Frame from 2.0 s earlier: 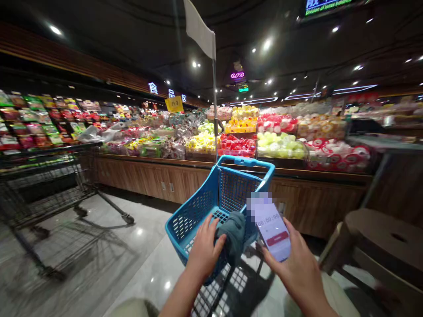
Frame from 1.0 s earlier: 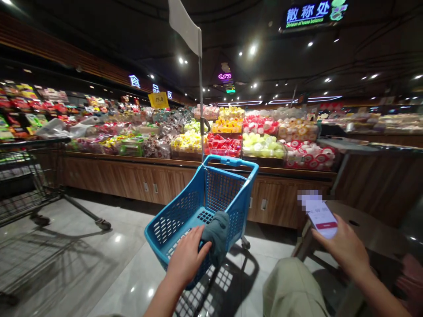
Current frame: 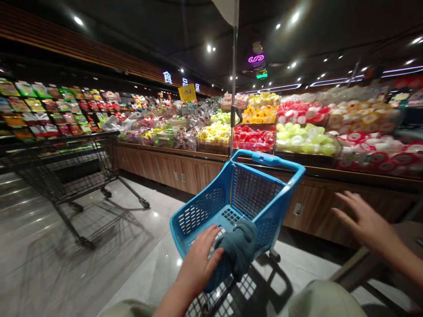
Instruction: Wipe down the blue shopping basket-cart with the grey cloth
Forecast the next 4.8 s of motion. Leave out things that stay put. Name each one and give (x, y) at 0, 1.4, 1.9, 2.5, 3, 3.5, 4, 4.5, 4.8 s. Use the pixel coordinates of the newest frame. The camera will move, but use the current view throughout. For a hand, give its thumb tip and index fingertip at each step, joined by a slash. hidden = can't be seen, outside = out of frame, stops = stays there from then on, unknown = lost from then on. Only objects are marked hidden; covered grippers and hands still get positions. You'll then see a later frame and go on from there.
grey cloth: (239, 246) (254, 229) (271, 202) (247, 227) (272, 199) (247, 220) (236, 236) (254, 231) (252, 219)

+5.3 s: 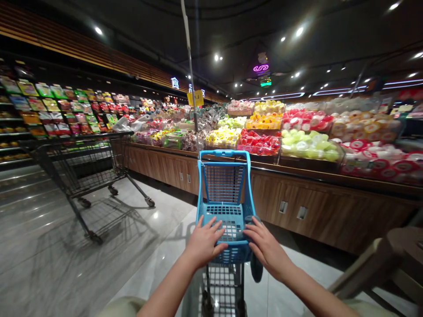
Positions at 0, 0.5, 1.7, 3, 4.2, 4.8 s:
blue shopping basket-cart: (225, 207) (217, 207) (232, 217) (238, 216) (233, 217) (231, 214)
grey cloth: (254, 254) (254, 236) (249, 229) (250, 267) (239, 232) (259, 208)
left hand: (229, 246)/(228, 230) (232, 252)/(231, 241) (215, 241)/(211, 219) (219, 228)/(210, 212) (202, 218)/(198, 201) (232, 236)/(226, 217)
right hand: (250, 245)/(243, 234) (245, 221)/(244, 227) (249, 226)/(245, 224) (241, 257)/(237, 253) (234, 226)/(235, 225) (254, 200)/(253, 201)

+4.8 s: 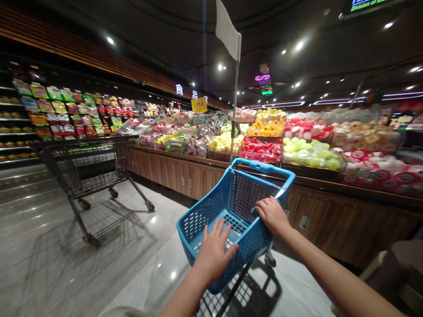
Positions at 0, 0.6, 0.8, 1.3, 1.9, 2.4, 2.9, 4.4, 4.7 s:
grey cloth: (261, 215) (236, 231) (252, 218) (237, 228) (255, 210) (228, 229) (252, 214) (262, 208) (233, 231)
left hand: (234, 243)/(228, 223) (224, 253)/(214, 224) unknown
right hand: (256, 207)/(255, 208) (235, 228)/(233, 223) (251, 214)/(248, 209) (236, 223)/(232, 218) (252, 207)/(251, 205) (225, 226)/(224, 224) (249, 212)/(247, 209) (258, 207)/(257, 206) (235, 229)/(230, 227)

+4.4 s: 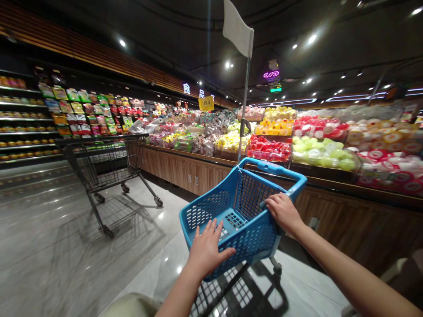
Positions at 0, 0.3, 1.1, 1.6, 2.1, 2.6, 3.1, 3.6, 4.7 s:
blue shopping basket-cart: hidden hidden (240, 217) (241, 217) (242, 219) (243, 218) (244, 219) (243, 220) (248, 219)
grey cloth: (270, 206) (240, 228) (271, 209) (247, 224) (275, 205) (248, 230) (262, 223) (250, 248) (250, 247)
right hand: (266, 205)/(264, 204) (242, 226)/(237, 224) (270, 205)/(267, 203) (249, 227)/(244, 224) (276, 204)/(273, 202) (252, 229)/(246, 227) (262, 221)/(257, 218) (250, 241)/(241, 237) (257, 248)/(249, 243)

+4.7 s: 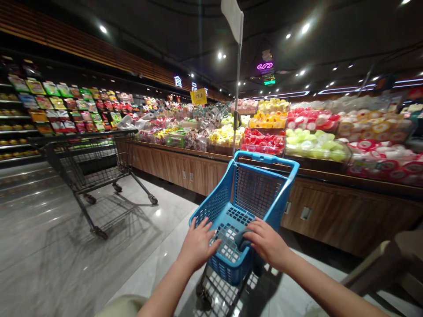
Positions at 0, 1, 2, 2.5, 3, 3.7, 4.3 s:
grey cloth: (245, 241) (259, 234) (256, 230) (252, 213) (244, 225) (261, 216) (261, 217)
left hand: (220, 241)/(218, 233) (203, 237)/(207, 243) (204, 235)/(209, 236) (208, 226)/(208, 213) (213, 216)/(203, 202) (223, 218)/(212, 205) (226, 225)/(214, 208)
right hand: (252, 242)/(244, 237) (263, 235)/(256, 230) (259, 228)/(253, 224) (253, 209)/(250, 210) (247, 221)/(242, 222) (261, 213)/(256, 213) (263, 215)/(259, 215)

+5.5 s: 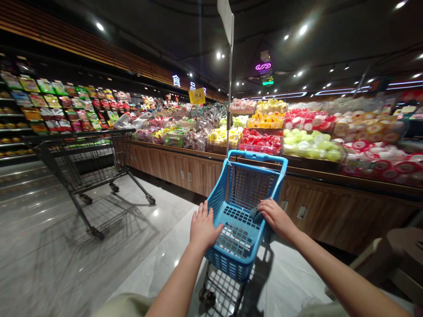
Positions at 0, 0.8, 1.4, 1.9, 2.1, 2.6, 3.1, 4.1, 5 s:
grey cloth: (258, 215) (258, 218) (250, 241) (256, 223) (256, 222) (249, 240) (257, 220) (256, 218) (256, 215)
left hand: (222, 223)/(212, 208) (219, 228)/(209, 210) (216, 227)/(208, 210) (215, 228)/(209, 210) (218, 225)/(210, 209) (215, 231)/(208, 211) (218, 228)/(210, 211) stops
right hand: (263, 212)/(257, 212) (261, 216)/(257, 215) (251, 237)/(246, 237) (259, 221)/(255, 221) (259, 218)/(255, 221) (253, 236)/(249, 236) (259, 216)/(254, 218) (259, 212)/(256, 215) (257, 208)/(253, 211)

